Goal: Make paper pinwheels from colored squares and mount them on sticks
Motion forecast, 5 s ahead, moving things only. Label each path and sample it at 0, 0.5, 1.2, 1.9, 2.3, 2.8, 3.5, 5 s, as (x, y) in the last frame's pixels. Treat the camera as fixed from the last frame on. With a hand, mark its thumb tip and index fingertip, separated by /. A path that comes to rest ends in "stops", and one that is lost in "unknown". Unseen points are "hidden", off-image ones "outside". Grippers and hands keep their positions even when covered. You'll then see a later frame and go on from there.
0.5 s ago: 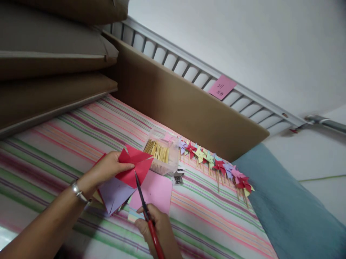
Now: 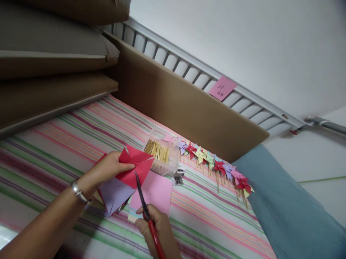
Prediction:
red paper square: (134, 167) (135, 166) (132, 161) (139, 159) (142, 158) stops
red-handled scissors: (147, 214) (147, 214) (148, 216) (138, 212) (141, 211) (144, 211) (149, 210) (150, 211)
left hand: (138, 166)/(137, 166) (137, 163)/(137, 165) (136, 158)/(134, 159) unknown
right hand: (136, 221)/(136, 216) (136, 219)/(136, 217) (144, 225)/(139, 211) (138, 220)/(128, 213) (140, 215)/(130, 211) (142, 210)/(133, 208) (141, 207)/(138, 201) (139, 211)/(138, 204)

